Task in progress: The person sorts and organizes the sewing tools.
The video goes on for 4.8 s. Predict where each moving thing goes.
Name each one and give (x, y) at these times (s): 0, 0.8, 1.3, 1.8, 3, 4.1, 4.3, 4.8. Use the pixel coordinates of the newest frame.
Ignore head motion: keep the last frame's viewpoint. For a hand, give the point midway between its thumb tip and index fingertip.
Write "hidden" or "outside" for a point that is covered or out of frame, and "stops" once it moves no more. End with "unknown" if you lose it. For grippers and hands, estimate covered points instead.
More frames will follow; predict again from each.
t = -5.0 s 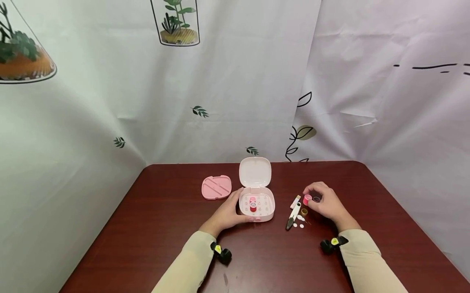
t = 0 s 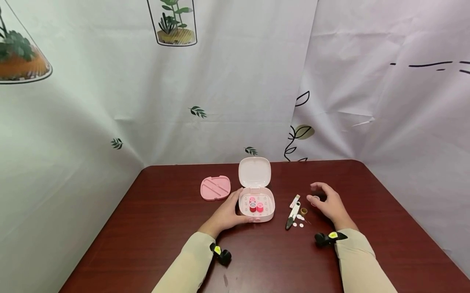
red thread spool: (316, 199) (315, 200) (312, 192) (288, 184) (261, 196) (260, 200) stops
right hand: (309, 192) (315, 201) (312, 192) (287, 185) (260, 197) (257, 201) (258, 200) (267, 186)

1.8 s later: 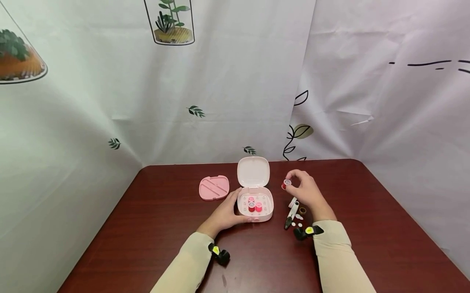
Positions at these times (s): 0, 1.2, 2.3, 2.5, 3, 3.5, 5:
red thread spool: (286, 184) (260, 196) (259, 200) stops
right hand: (286, 185) (259, 197) (256, 201) (257, 200) (266, 185) (267, 197) (259, 205)

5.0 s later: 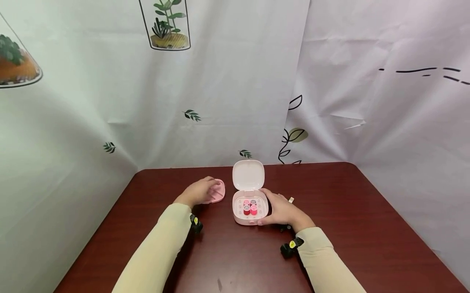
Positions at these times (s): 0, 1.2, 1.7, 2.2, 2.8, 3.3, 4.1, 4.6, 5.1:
pink divider tray: (214, 191) (228, 196) (241, 203) (250, 204) (254, 203) (255, 204) (252, 203) stops
left hand: (211, 192) (224, 202) (236, 208) (246, 210) (252, 209) (253, 210) (247, 200) (242, 205) (243, 205)
right hand: (255, 207) (255, 207) (255, 206) (256, 206) (255, 207) (255, 206) (256, 207) (256, 206) (267, 194)

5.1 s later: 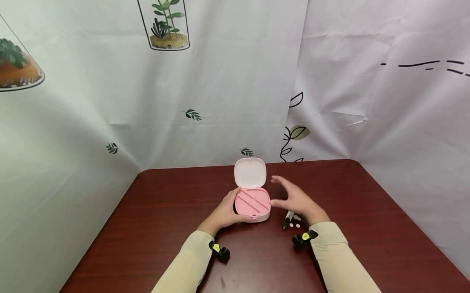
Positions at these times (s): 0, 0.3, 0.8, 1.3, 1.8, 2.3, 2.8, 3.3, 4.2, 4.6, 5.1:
white thread snips with dark cap: (287, 219) (287, 219) (289, 216) (289, 212) (276, 197) (261, 193) (255, 196) (252, 200) stops
right hand: (268, 192) (286, 199) (289, 216) (287, 215) (275, 200) (261, 199) (255, 202) (251, 205) (248, 204) stops

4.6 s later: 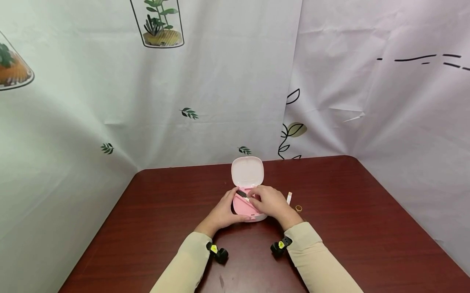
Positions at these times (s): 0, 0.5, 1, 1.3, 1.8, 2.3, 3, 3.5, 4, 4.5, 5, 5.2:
pale pink needle case: (289, 199) (289, 199) (289, 199) (289, 199) (288, 200) (288, 201) (278, 190) (264, 191) (258, 195) stops
right hand: (246, 201) (246, 201) (258, 189) (276, 186) (286, 197) (287, 202) (277, 193) (262, 194) (257, 198) stops

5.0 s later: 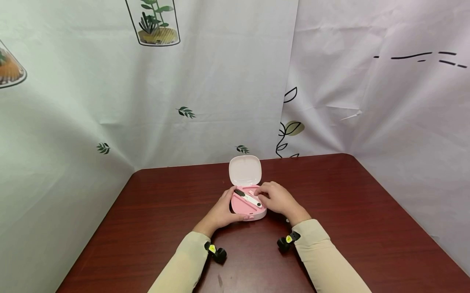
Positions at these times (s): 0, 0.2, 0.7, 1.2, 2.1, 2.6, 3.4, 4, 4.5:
gold ring thimble: (296, 207) (296, 207) (296, 207) (296, 207) (297, 206) (294, 204) (263, 196) (260, 194) (260, 193)
right hand: (254, 198) (255, 198) (261, 191) (286, 188) (293, 209) (292, 205) (260, 193) (257, 196) (257, 197)

